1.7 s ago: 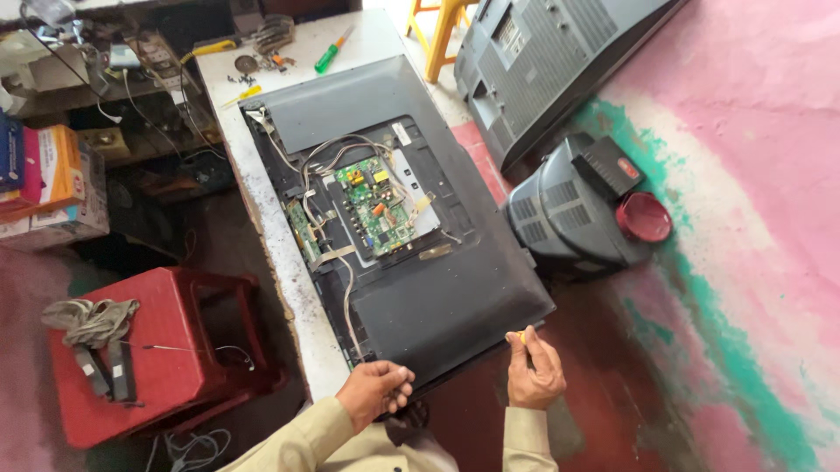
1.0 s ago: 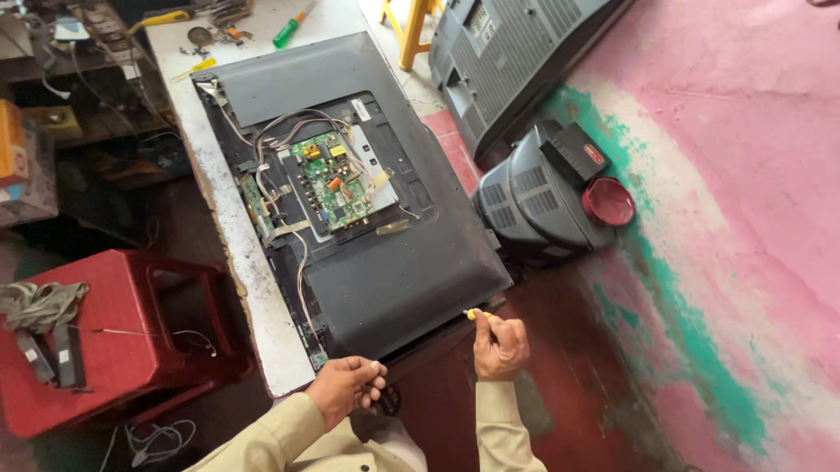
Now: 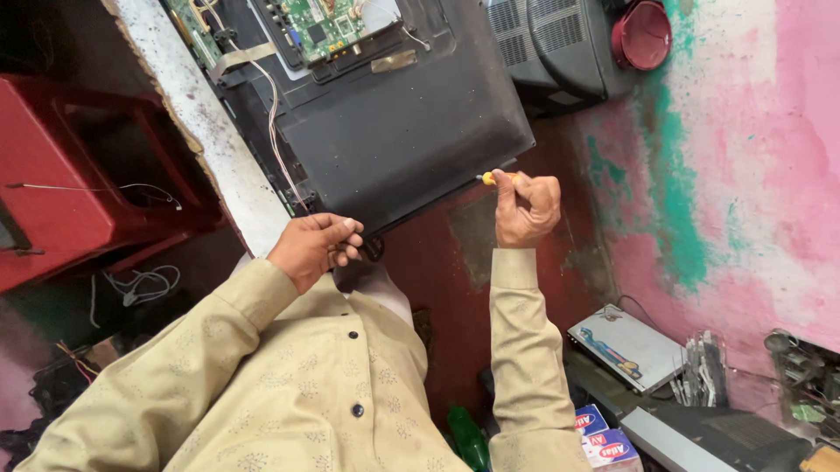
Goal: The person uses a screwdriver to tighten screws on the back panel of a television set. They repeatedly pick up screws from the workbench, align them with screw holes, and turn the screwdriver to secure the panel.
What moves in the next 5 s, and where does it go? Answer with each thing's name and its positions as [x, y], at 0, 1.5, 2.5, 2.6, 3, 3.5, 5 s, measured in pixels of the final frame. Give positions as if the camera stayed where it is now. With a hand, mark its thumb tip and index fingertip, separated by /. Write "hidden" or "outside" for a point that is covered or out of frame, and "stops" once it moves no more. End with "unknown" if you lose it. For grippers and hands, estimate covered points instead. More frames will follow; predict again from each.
left hand: [349, 223]/[357, 229] [348, 199]/[354, 212] [365, 207]/[373, 206] [363, 206]/[369, 206] [360, 203]/[366, 207] [366, 205]/[372, 208] [385, 189]/[390, 191]
right hand: [495, 171]/[514, 184] [496, 167]/[508, 179] [494, 168]/[509, 170] [494, 168]/[506, 167] [499, 166]/[508, 174] [498, 172]/[512, 170] [497, 191]/[537, 180]

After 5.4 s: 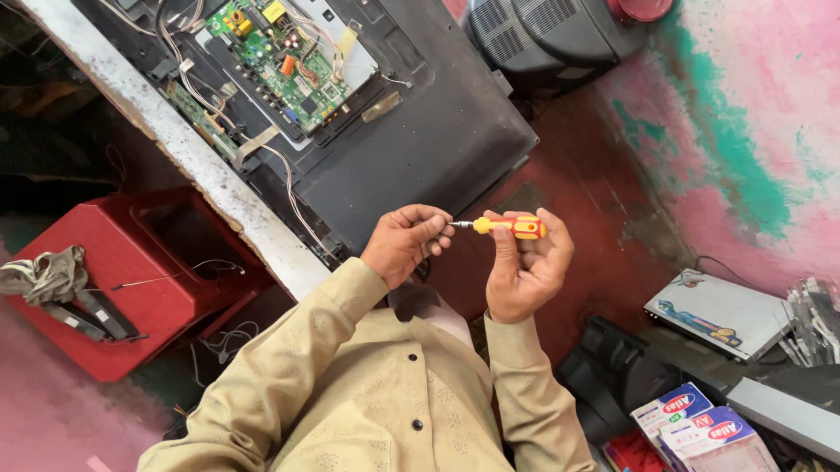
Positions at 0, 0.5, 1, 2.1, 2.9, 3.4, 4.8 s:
yellow and red screwdriver: [508, 227] [507, 232] [582, 183] [569, 131] [567, 126] stops
small screw: [450, 224] [459, 225] [547, 164] [540, 132] [538, 130] [538, 131] hidden
left hand: [437, 218]/[444, 218] [447, 221]/[453, 221] [445, 226]/[455, 219] [410, 227]/[419, 228] [406, 233]/[418, 229] [407, 236]/[418, 232] [380, 240]/[388, 236]
right hand: [503, 226]/[541, 209] [498, 232]/[534, 217] [574, 180]/[606, 170] [558, 131]/[582, 115] [572, 126]/[594, 105] [565, 117]/[579, 123] [570, 116]/[580, 119]

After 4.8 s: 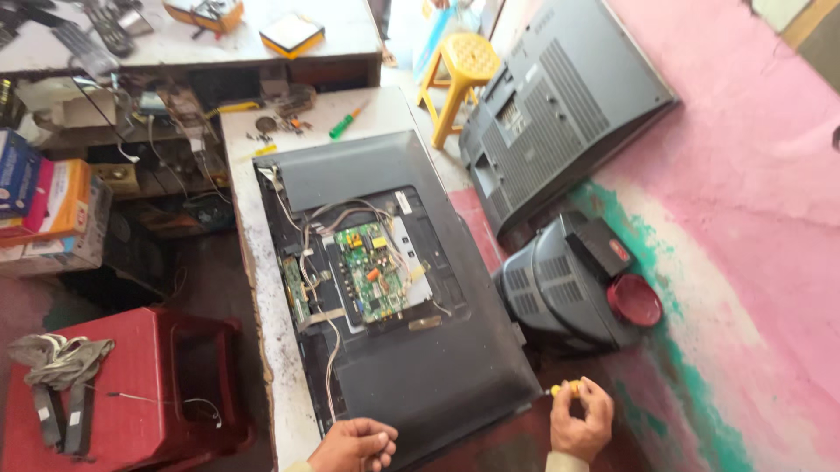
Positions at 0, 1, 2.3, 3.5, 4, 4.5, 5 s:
left hand: [385, 436]/[393, 435] [365, 432]/[374, 433] [374, 449]/[383, 450] stops
right hand: [571, 382]/[578, 387] [564, 381]/[569, 393] [572, 390]/[579, 401] [565, 388]/[574, 403] [566, 389]/[572, 399] [575, 390]/[582, 409] [569, 390]/[571, 388]

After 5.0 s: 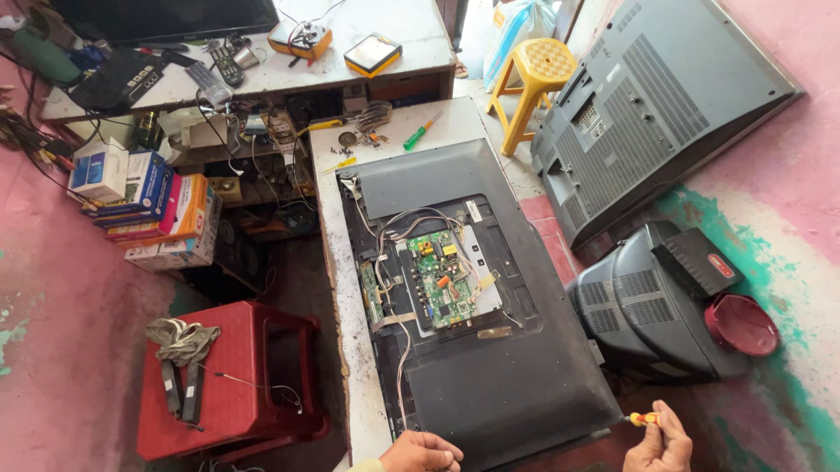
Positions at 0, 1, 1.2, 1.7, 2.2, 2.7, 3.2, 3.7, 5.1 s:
yellow and red screwdriver: [642, 418] [653, 424] [654, 428] [499, 418] [469, 438] [473, 446] [474, 341] [487, 288] [577, 274]
small screw: hidden hidden hidden [457, 410] [434, 422] [438, 424] [449, 328] [466, 283] [563, 265]
left hand: [446, 457]/[455, 457] [440, 454]/[446, 453] [447, 454]/[450, 449] [445, 401]/[449, 402] [433, 419]/[438, 423] [433, 418]/[439, 421] [441, 334]/[445, 336] [458, 291]/[470, 294] [452, 270]/[455, 278]
right hand: [655, 417]/[658, 416] [639, 418]/[667, 430] [649, 423]/[679, 427] [502, 417]/[538, 415] [467, 440]/[504, 440] [471, 446]/[504, 453] [472, 343]/[498, 355] [485, 290]/[509, 291] [574, 275]/[589, 268]

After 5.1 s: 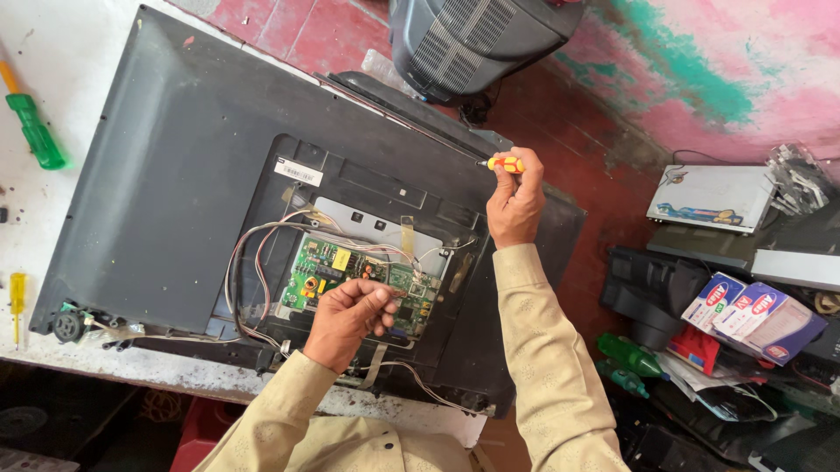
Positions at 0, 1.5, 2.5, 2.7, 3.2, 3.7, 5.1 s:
left hand: [381, 292]/[391, 292] [364, 333]/[375, 322] [342, 379]/[352, 369] [343, 385]/[353, 374] [347, 385]/[357, 371] [348, 373]/[358, 359] [325, 370]/[338, 358]
right hand: [500, 164]/[516, 150] [502, 160]/[519, 168] [500, 159]/[513, 168] [501, 152]/[519, 170] [501, 157]/[514, 159] [504, 157]/[521, 172] [497, 152]/[513, 166]

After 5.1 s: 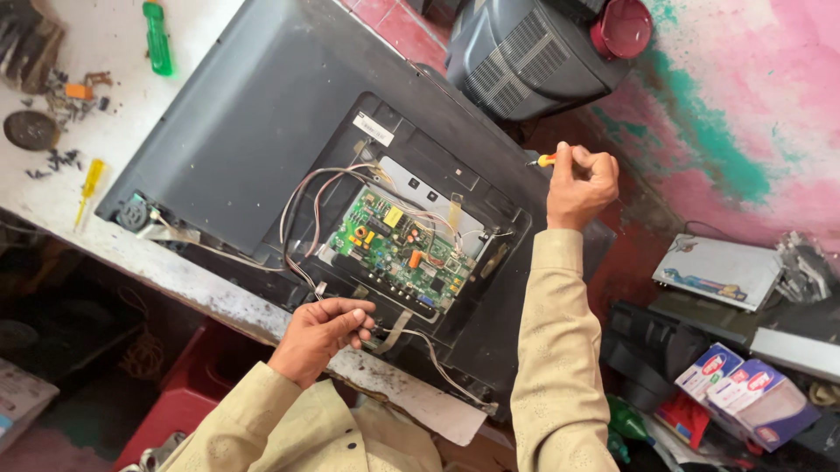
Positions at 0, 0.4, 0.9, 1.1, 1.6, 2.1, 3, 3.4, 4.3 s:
yellow and red screwdriver: [550, 160] [546, 162] [553, 163] [551, 164] [553, 160] [536, 164] [413, 185] [394, 141] [421, 82]
small screw: hidden hidden hidden hidden hidden hidden [360, 187] [350, 152] [368, 70]
left hand: [357, 314]/[370, 308] [324, 314]/[338, 305] [320, 367]/[333, 351] [323, 353]/[335, 340] [297, 305]/[312, 297] [274, 356]/[289, 340] [352, 195]/[363, 191] [351, 166]/[360, 162] [357, 127]/[367, 116]
right hand: [560, 144]/[572, 159] [554, 143]/[567, 160] [564, 148]/[573, 157] [562, 146]/[571, 155] [569, 145]/[576, 156] [548, 139]/[556, 152] [407, 187]/[446, 166] [388, 143]/[426, 121] [416, 85]/[441, 61]

